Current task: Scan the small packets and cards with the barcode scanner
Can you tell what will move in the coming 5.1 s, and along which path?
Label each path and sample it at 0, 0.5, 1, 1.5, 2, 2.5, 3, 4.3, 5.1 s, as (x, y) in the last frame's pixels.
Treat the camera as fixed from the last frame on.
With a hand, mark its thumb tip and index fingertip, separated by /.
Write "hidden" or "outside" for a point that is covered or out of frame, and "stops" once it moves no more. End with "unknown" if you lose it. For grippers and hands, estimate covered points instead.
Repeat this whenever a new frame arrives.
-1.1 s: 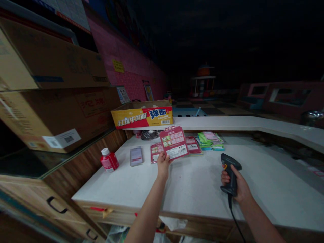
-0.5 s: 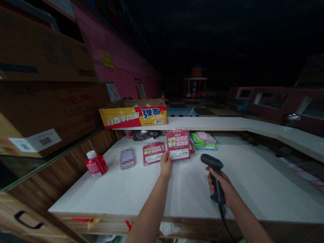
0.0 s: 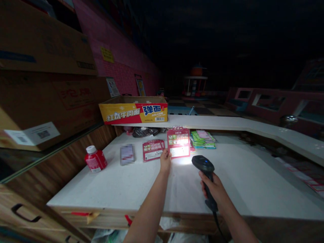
black handheld barcode scanner: (207, 177) (206, 176) (204, 171) (226, 172) (224, 170) stops
pink card packet with barcode label: (179, 143) (179, 143) (179, 143) (179, 144) (172, 144) (186, 140) stops
left hand: (174, 152)/(172, 149) (174, 152)/(172, 149) (174, 153)/(173, 150) (174, 154)/(173, 150) (166, 153)/(162, 151) (176, 142)/(175, 141) (175, 145)/(173, 143) (183, 155)/(182, 143) (179, 150)/(177, 141)
right hand: (198, 171)/(202, 179) (198, 170)/(202, 179) (196, 164)/(198, 169) (224, 167)/(219, 167) (222, 164)/(218, 165) stops

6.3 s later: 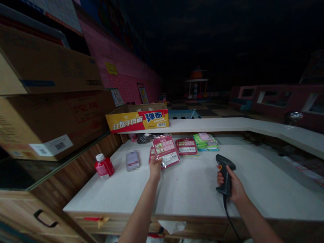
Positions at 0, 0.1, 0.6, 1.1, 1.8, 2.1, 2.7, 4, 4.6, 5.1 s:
black handheld barcode scanner: (226, 172) (223, 173) (201, 185) (201, 184) (223, 173) (224, 172) (225, 171) (226, 172) stops
pink card packet with barcode label: (166, 151) (169, 151) (171, 151) (171, 152) (170, 153) (175, 152) (187, 142) (183, 145) stops
pink card packet with barcode label: (152, 155) (152, 155) (152, 155) (152, 155) (152, 155) (152, 155) (152, 155) (152, 155) (164, 155) (168, 153)
left hand: (163, 157)/(161, 154) (166, 157)/(165, 154) (169, 158)/(168, 155) (170, 158)/(169, 155) (169, 158)/(166, 154) (169, 157)/(166, 154) (177, 147)/(177, 146) (165, 156)/(154, 152) (161, 157)/(155, 155) (162, 147)/(163, 147)
right hand: (223, 166)/(219, 167) (219, 166)/(216, 167) (192, 180)/(195, 183) (191, 179)/(197, 186) (217, 165)/(216, 167) (221, 165)/(218, 166) stops

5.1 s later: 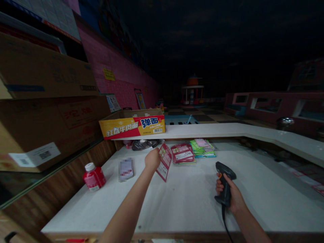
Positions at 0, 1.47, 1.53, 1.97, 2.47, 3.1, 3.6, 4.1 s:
black handheld barcode scanner: (226, 181) (201, 202) (201, 202) (200, 200) (218, 178) (221, 178) stops
pink card packet with barcode label: (164, 161) (171, 161) (171, 161) (170, 161) (168, 160) (175, 153) (182, 152) (183, 152)
left hand: (158, 154)/(159, 154) (161, 163)/(160, 166) (161, 164)/(160, 166) (162, 164)/(160, 166) (160, 163)/(158, 164) (169, 155)/(168, 154) (175, 154)/(175, 153) (179, 155)/(173, 155)
right hand: (221, 174)/(219, 175) (191, 197)/(197, 209) (191, 197)/(197, 209) (189, 196)/(195, 205) (214, 171)/(211, 172) (219, 170)/(215, 172) stops

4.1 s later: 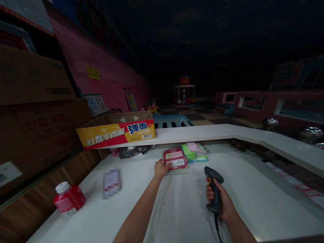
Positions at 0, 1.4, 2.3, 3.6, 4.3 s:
black handheld barcode scanner: (215, 187) (214, 188) (185, 204) (185, 194) (190, 194)
pink card packet with barcode label: (175, 159) (169, 164) (158, 167) (149, 170) (142, 171)
left hand: (171, 163)/(164, 162) (165, 174)/(163, 173) (155, 180)/(155, 180) (145, 183)/(144, 181) (153, 185)/(152, 178)
right hand: (212, 179)/(208, 180) (209, 181)/(206, 182) (175, 202)/(180, 207) (176, 191)/(180, 195) (180, 191)/(185, 195)

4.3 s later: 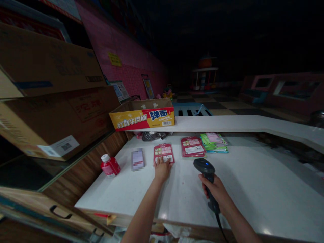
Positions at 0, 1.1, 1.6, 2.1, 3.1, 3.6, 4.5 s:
black handheld barcode scanner: (208, 178) (219, 176) (218, 177) (218, 178) (207, 181) (209, 182) (211, 183)
pink card packet with barcode label: (192, 146) hidden (189, 145) (186, 149) (182, 148) (180, 148) (164, 153)
right hand: (198, 174)/(202, 178) (209, 172)/(213, 176) (208, 173)/(212, 176) (208, 172)/(211, 176) (198, 179)/(202, 183) (199, 179)/(203, 182) (201, 181)/(205, 184)

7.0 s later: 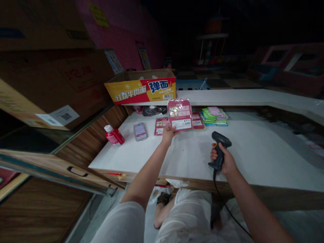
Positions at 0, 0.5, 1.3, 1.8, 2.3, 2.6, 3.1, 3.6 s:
black handheld barcode scanner: (220, 149) (202, 148) (200, 145) (194, 140) (197, 143) (208, 146) (215, 147) (215, 147)
pink card packet with barcode label: (180, 115) (173, 118) (175, 119) (174, 120) (174, 120) (174, 120) (162, 124) (162, 126)
left hand: (177, 126)/(175, 124) (171, 130)/(170, 128) (172, 130)/(170, 129) (171, 130)/(170, 129) (171, 130)/(170, 128) (171, 130)/(170, 129) (154, 129)/(153, 128) (166, 135)/(167, 131)
right hand: (218, 144)/(214, 146) (193, 148)/(196, 150) (191, 142)/(195, 147) (186, 138)/(191, 142) (190, 140)/(193, 144) (204, 139)/(201, 143) (215, 141)/(210, 144) (215, 141)/(211, 143)

